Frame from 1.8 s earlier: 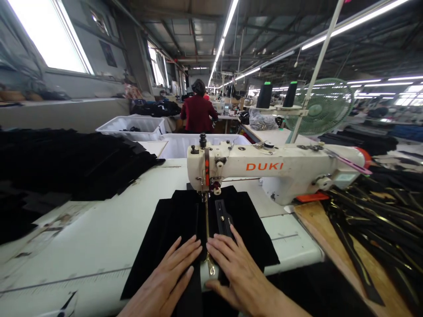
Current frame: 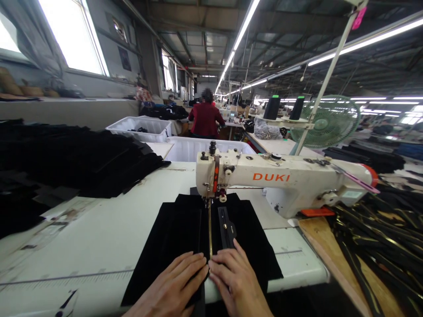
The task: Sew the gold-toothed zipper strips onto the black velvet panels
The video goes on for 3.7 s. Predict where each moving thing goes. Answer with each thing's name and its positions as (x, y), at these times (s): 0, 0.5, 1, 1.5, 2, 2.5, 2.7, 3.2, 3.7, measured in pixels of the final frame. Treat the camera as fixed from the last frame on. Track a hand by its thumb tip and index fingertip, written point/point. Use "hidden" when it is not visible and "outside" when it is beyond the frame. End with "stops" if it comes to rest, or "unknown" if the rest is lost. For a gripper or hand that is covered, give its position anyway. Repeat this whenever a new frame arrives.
black velvet panels joined by gold zipper: (206, 245) (206, 227) (206, 214) (202, 204) (196, 202) (196, 200) (197, 199) (196, 200) (193, 196)

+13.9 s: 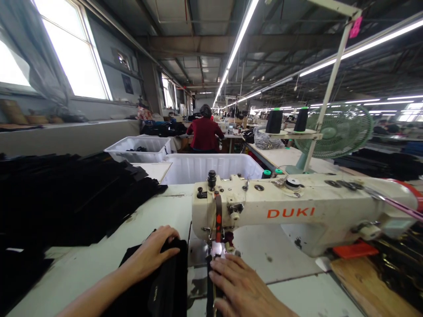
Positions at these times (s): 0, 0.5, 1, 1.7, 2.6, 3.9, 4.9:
black velvet panel with white label: (157, 282) (174, 281) (174, 278) (169, 276) (173, 266) outside hidden
gold-toothed zipper strip: (213, 289) (219, 291) (216, 290) (216, 283) (216, 274) outside (217, 290)
left hand: (179, 248)/(181, 241) (205, 294)/(210, 259) (206, 308)/(214, 270) (207, 312)/(215, 262) (206, 302)/(214, 255) outside unknown
right hand: (213, 303)/(208, 275) (212, 308)/(209, 281) (216, 307)/(209, 277) (219, 283)/(210, 263) (214, 270)/(210, 251) outside (226, 309)/(211, 298)

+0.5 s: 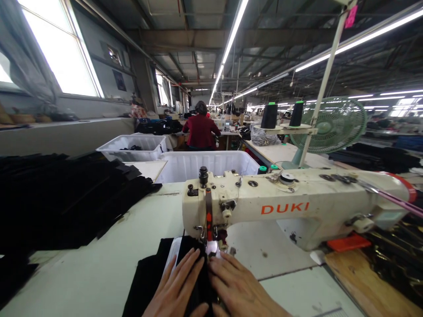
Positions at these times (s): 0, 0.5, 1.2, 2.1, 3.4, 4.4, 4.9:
black velvet panel with white label: (167, 282) (166, 279) (161, 277) (166, 266) outside hidden hidden
gold-toothed zipper strip: (214, 291) (212, 289) (211, 282) (211, 273) outside (212, 289) (210, 268)
left hand: (199, 293)/(204, 258) (201, 308)/(209, 270) (202, 312)/(210, 261) (200, 302)/(209, 254) outside unknown
right hand: (207, 307)/(204, 281) (211, 306)/(205, 276) (214, 282)/(206, 262) (210, 269)/(205, 249) outside (220, 308)/(205, 298) (212, 276)/(203, 270)

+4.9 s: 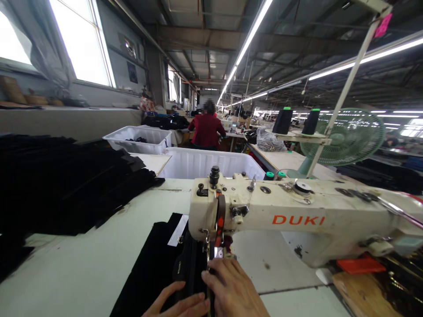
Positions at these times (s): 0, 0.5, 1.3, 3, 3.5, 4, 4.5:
black velvet panel with white label: hidden (162, 266) (161, 266) (166, 252) (167, 242) (168, 234) (169, 230)
gold-toothed zipper strip: (210, 273) (210, 277) (209, 283) (208, 274) (208, 268) (207, 261) (208, 259)
right hand: (211, 282)/(202, 275) (222, 274)/(213, 260) (220, 250)/(215, 245) (215, 282)/(204, 266) (217, 279)/(206, 267) (219, 276)/(205, 260) (219, 272)/(208, 258)

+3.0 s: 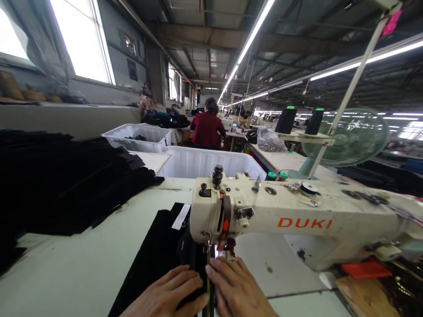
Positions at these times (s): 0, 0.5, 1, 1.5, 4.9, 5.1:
black velvet panel with white label: (165, 255) (166, 244) (168, 235) (169, 232) (261, 298) (261, 301)
gold-toothed zipper strip: (210, 277) (209, 271) (208, 264) (209, 261) (210, 297) (210, 298)
left hand: (200, 316)/(222, 299) (197, 299)/(218, 273) (194, 316)/(213, 259) (195, 309)/(213, 262) unknown
right hand: (216, 286)/(205, 270) (218, 283)/(207, 271) (220, 280)/(206, 263) (221, 276)/(209, 261) outside/(205, 293) outside/(206, 292)

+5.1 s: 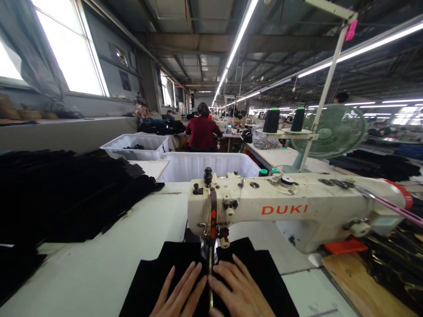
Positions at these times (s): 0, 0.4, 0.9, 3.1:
black velvet panel with white label: (254, 280) (249, 265) (251, 264) (259, 291)
gold-toothed zipper strip: (211, 282) (209, 273) (209, 270) (213, 294)
plain black velvet panel: (165, 284) (168, 273) (169, 270) (161, 306)
left hand: (199, 305)/(207, 277) (202, 296)/(209, 264) (199, 291)/(213, 268) outside
right hand: (215, 300)/(207, 277) (214, 278)/(205, 259) (209, 281)/(209, 268) outside

